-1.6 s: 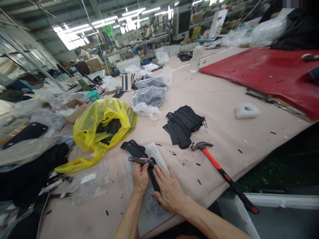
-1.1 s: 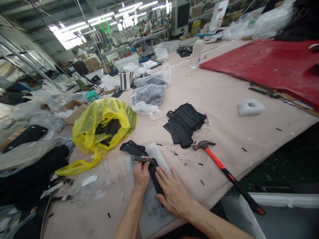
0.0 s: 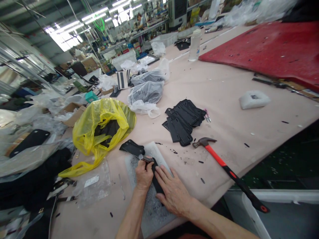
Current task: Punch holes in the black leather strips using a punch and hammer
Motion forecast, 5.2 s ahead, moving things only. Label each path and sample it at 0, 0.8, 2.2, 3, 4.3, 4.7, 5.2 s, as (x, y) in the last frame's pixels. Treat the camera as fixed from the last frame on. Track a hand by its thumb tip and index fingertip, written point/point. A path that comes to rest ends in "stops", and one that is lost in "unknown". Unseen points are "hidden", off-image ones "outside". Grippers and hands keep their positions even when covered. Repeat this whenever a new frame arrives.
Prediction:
claw hammer with red and black handle: (226, 168) (226, 168) (225, 174) (171, 172) (200, 161) stops
metal hole punch: (147, 159) (142, 157) (151, 160) (149, 156) (147, 160) (133, 156) (140, 165)
black leather strip: (158, 181) (158, 181) (158, 181) (158, 181) (158, 181) (157, 179) (151, 159)
left hand: (150, 162)/(151, 159) (147, 163)/(150, 161) (150, 161)/(152, 161) (149, 162)/(151, 162) (150, 162)/(152, 160) (142, 159)/(144, 157) (147, 168)/(149, 165)
right hand: (158, 194)/(154, 172) (134, 160)/(136, 150) (211, 159)/(215, 163) (165, 166)/(176, 171) (165, 196)/(158, 172) (162, 201)/(154, 175) (159, 179)/(154, 159)

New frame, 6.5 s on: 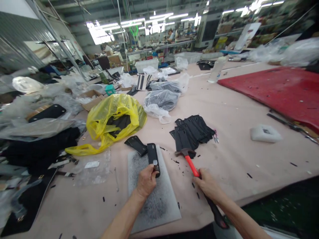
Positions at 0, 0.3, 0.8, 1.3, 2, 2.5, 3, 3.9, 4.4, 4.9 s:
claw hammer with red and black handle: (200, 182) (201, 179) (214, 183) (202, 183) (195, 176) stops
metal hole punch: (156, 167) (157, 166) (156, 164) (156, 166) (151, 167) (135, 166) (132, 167) (131, 165) (132, 166) (134, 167)
black leather strip: (137, 145) (137, 145) (137, 145) (137, 145) (137, 145) (137, 145) (137, 145) (135, 144) (154, 153) (156, 184)
left hand: (155, 171)/(158, 170) (155, 171)/(157, 171) (155, 171)/(157, 170) (154, 170)/(157, 170) (154, 169)/(156, 166) (142, 169)/(143, 166) (138, 168)/(141, 167) (137, 168)/(140, 166) (137, 168)/(141, 166) (140, 169)/(143, 166)
right hand: (195, 179)/(196, 179) (194, 164)/(194, 175) (192, 173)/(192, 182) (185, 180)/(194, 189) (159, 178)/(154, 162) (153, 169)/(159, 154) (152, 161)/(157, 152) (137, 152)/(142, 146) (155, 154)/(157, 148) (160, 185)/(162, 170)

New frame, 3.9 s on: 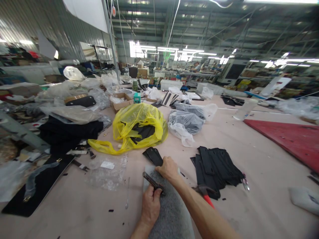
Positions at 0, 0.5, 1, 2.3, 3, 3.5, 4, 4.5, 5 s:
claw hammer with red and black handle: (211, 204) (211, 204) (211, 204) (211, 204) outside (239, 219) (283, 224) (223, 218) (221, 211)
metal hole punch: (152, 181) (152, 182) (155, 185) (169, 181) (175, 185) (177, 182) (176, 182) (174, 184) (160, 169)
black leather strip: (155, 157) (178, 176) (176, 216) (175, 219) (175, 219) (175, 219) (175, 219) (175, 219) (172, 208)
left hand: (159, 188)/(161, 186) (159, 187)/(161, 186) (163, 190)/(164, 187) (174, 186)/(176, 185) (175, 189)/(177, 188) (174, 189)/(177, 190) (174, 188)/(177, 188) (174, 188)/(176, 188) (167, 175)/(167, 175)
right hand: (157, 168)/(163, 162) (185, 179)/(185, 172) (184, 221)/(186, 201) (179, 223)/(178, 201) outside (239, 214)/(243, 226) (268, 215)/(261, 224) (222, 206)/(218, 214) (173, 230)/(175, 199)

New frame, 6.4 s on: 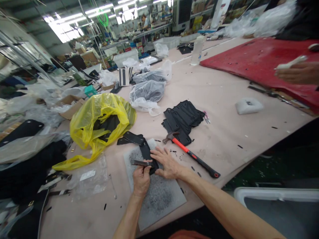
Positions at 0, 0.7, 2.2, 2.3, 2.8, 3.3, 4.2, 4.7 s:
claw hammer with red and black handle: (190, 153) (190, 153) (191, 165) (193, 157) (215, 163) (204, 167) (198, 165) (198, 165)
metal hole punch: (142, 163) (140, 166) (153, 162) (153, 162) (152, 159) (153, 165) (129, 160) (126, 165)
left hand: (148, 165)/(151, 162) (149, 166)/(151, 163) (152, 167)/(154, 165) (152, 167)/(154, 165) (152, 167)/(154, 166) (152, 166)/(154, 167) (138, 161)/(141, 160) (134, 165)/(137, 163)
right hand: (158, 173)/(150, 156) (157, 173)/(150, 155) (183, 162)/(185, 165) (185, 149)/(189, 158) (193, 170)/(199, 176) (190, 173)/(201, 175) (158, 172)/(153, 162) (151, 158)/(152, 145)

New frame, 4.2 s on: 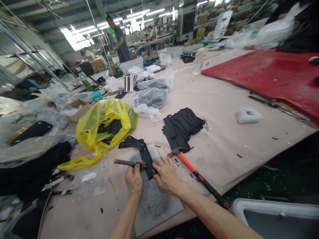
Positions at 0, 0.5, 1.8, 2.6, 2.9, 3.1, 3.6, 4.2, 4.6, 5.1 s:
metal hole punch: (130, 163) (127, 168) (128, 166) (134, 166) (134, 161) (140, 156) (139, 157) (141, 158) (143, 157) (147, 158)
black leather strip: (148, 161) (147, 153) hidden hidden hidden hidden hidden hidden hidden hidden
black leather strip: (134, 143) (134, 143) (144, 142) (156, 180) stops
left hand: (138, 164)/(141, 163) (134, 168)/(137, 166) (134, 168)/(137, 166) (140, 168)/(142, 166) (142, 162)/(143, 160) (144, 158)/(147, 156) (145, 158)/(147, 156) (146, 158)/(148, 157) stops
right hand: (157, 176)/(153, 166) (151, 163)/(152, 149) (146, 144)/(147, 140) (157, 185)/(153, 166) (154, 182)/(151, 165) (154, 182)/(152, 165) (156, 182)/(152, 164) (156, 182)/(152, 164) (156, 182)/(152, 164) (191, 168)/(192, 165)

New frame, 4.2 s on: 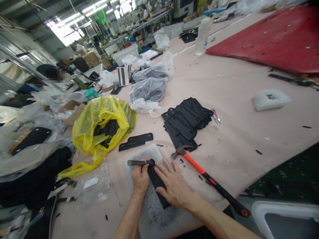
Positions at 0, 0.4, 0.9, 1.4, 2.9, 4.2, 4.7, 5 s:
claw hammer with red and black handle: (206, 176) (206, 176) (208, 177) (197, 166) (206, 164) stops
metal hole punch: (141, 163) (143, 161) (147, 162) (147, 159) (146, 162) (143, 167) (146, 172) (148, 171)
black leather strip: (159, 184) (159, 184) (159, 184) (159, 184) (159, 184) (150, 159) stops
left hand: (146, 163)/(149, 161) (147, 163)/(150, 160) (148, 164)/(150, 162) (147, 165)/(150, 163) (148, 165)/(150, 161) (150, 171)/(153, 166) (152, 173)/(154, 168) (153, 173)/(155, 168)
right hand: (160, 189)/(154, 169) (160, 189)/(154, 169) (199, 170)/(200, 167) (180, 159)/(183, 166) (173, 192)/(166, 169) (162, 178)/(154, 154) stops

